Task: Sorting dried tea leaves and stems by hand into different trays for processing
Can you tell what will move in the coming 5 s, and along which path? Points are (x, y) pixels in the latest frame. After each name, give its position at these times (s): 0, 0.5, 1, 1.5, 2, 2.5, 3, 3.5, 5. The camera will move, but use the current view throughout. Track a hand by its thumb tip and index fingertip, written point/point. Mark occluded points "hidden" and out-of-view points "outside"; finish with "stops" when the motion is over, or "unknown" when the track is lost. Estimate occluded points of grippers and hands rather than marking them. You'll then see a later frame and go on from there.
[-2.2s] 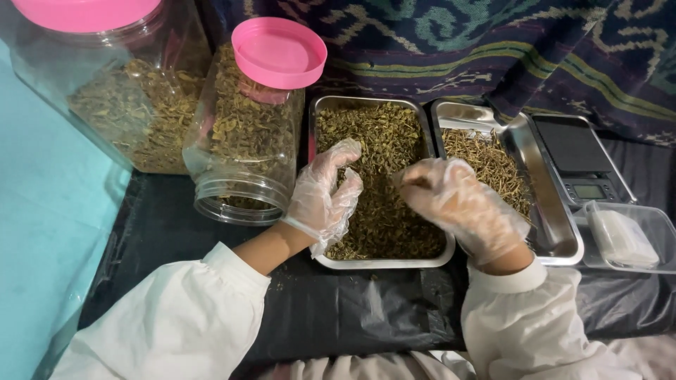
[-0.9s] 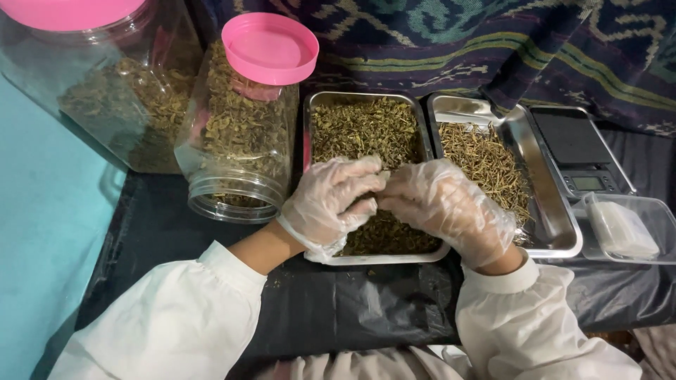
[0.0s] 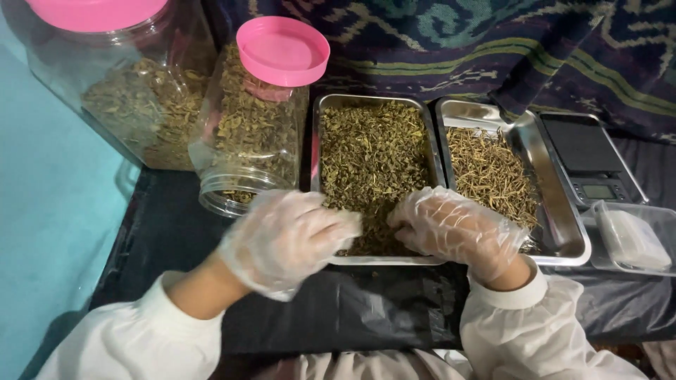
pinch of dried tea leaves: (354, 224) (264, 207) hidden hidden hidden hidden hidden hidden hidden
dried tea leaf piece: hidden (386, 207) (384, 196) (377, 220) (255, 226) hidden hidden hidden hidden
left hand: (348, 220)/(345, 228) (243, 215)/(240, 215) (282, 222)/(275, 220) (349, 237)/(368, 224) (254, 232)/(244, 246) (263, 217)/(267, 195) (306, 242)/(295, 236) (334, 205)/(353, 176) (350, 209)/(360, 183)
right hand: (405, 212)/(392, 204) (388, 211)/(382, 203) (392, 202)/(382, 190) (383, 226)/(370, 229) (448, 235)/(454, 228) (397, 201)/(373, 178) (407, 211)/(401, 169) (386, 207)/(369, 171) (413, 170)/(408, 151)

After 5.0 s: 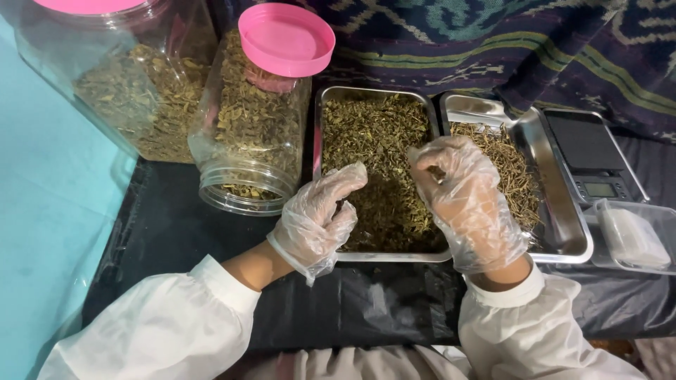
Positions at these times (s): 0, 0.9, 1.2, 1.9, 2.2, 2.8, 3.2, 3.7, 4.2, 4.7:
pinch of dried tea leaves: (434, 172) hidden hidden (379, 194) (374, 211) (368, 206) (367, 208) (371, 201) (374, 199) (373, 207)
left hand: (353, 206)/(365, 179) (356, 210)/(370, 194) (348, 212)/(369, 203) (369, 215)/(373, 202) (364, 224)/(366, 206) (360, 217)/(365, 204) (363, 217)/(369, 206) (365, 215)/(369, 200) (365, 216)/(368, 200) (374, 218)/(370, 191)
right hand: (419, 167)/(415, 147) (407, 189)/(398, 186) (413, 175)/(399, 167) (382, 206)/(377, 198) (371, 213)/(364, 207) (376, 218)/(378, 209) (399, 211)/(391, 207) (386, 212)/(380, 200) (392, 196)/(379, 190) (391, 214)/(368, 198)

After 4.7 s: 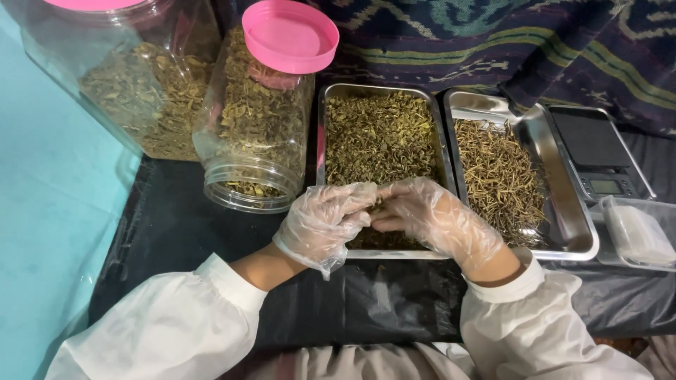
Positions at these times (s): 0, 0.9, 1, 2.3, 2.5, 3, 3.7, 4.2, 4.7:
left hand: (376, 215)/(372, 188) (354, 225)/(372, 214) (359, 226)/(372, 211) (251, 193)/(253, 161) (282, 199)/(266, 184) (329, 231)/(314, 226) (379, 218)/(384, 189) (376, 210)/(380, 195) (280, 219)/(291, 215)
right hand: (393, 211)/(371, 195) (385, 215)/(370, 215) (375, 211)/(362, 214) (404, 206)/(399, 199) (388, 221)/(398, 210) (391, 201)/(387, 193) (386, 213)/(382, 212) (382, 202)/(374, 201) (396, 186)/(389, 182)

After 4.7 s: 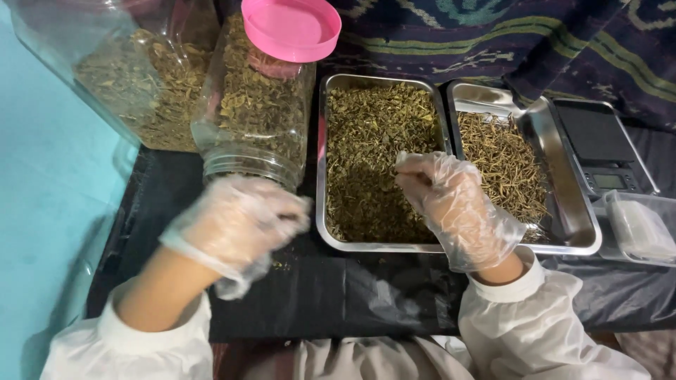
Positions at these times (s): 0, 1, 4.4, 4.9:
left hand: (281, 212)/(293, 208) (235, 228)/(247, 209) (279, 221)/(275, 222) (314, 214)/(333, 169)
right hand: (400, 179)/(394, 175) (397, 182)/(390, 173) (425, 226)/(418, 210) (419, 175)/(397, 154)

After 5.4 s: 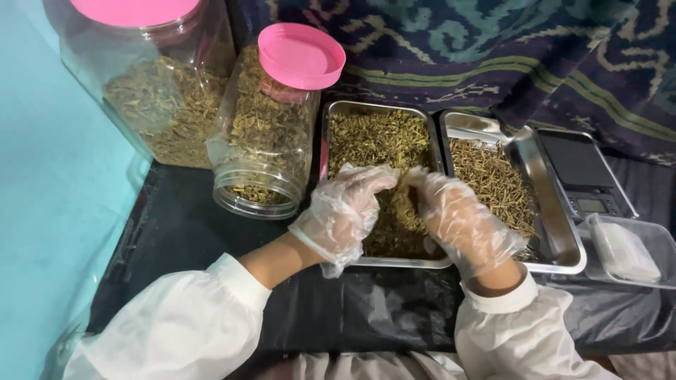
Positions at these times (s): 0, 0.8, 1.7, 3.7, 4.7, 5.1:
dried tea stem: hidden hidden hidden (407, 176) (439, 167) hidden
left hand: (371, 203)/(392, 179) (351, 203)/(352, 158) (353, 200)/(363, 167) (365, 164)/(370, 140) (357, 167)/(369, 142) (361, 168)/(372, 141)
right hand: (415, 198)/(403, 177) (396, 215)/(385, 203) (403, 188)/(391, 180) (412, 170)/(403, 168) (454, 162)/(453, 169) (445, 160)/(446, 164)

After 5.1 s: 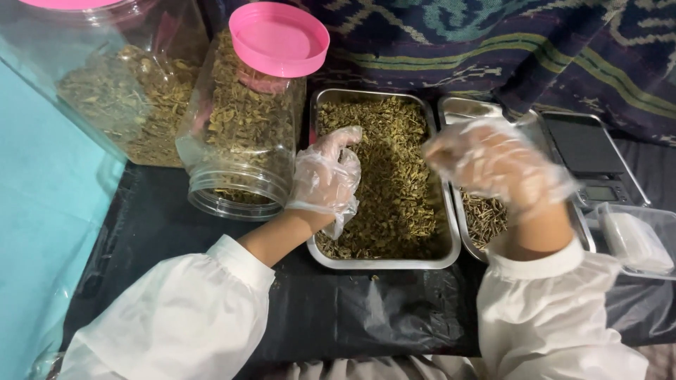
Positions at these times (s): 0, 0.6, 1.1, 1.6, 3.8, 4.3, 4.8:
left hand: (352, 165)/(362, 136) (356, 166)/(360, 147) (351, 163)/(362, 135) (353, 170)/(359, 140) (348, 163)/(349, 126) (347, 163)/(343, 124) (355, 162)/(342, 122)
right hand: (443, 152)/(445, 156) (406, 189)/(403, 185) (431, 208)/(437, 213) (395, 180)/(389, 175) (378, 172)/(383, 121) (399, 168)/(372, 125) (394, 123)/(389, 115)

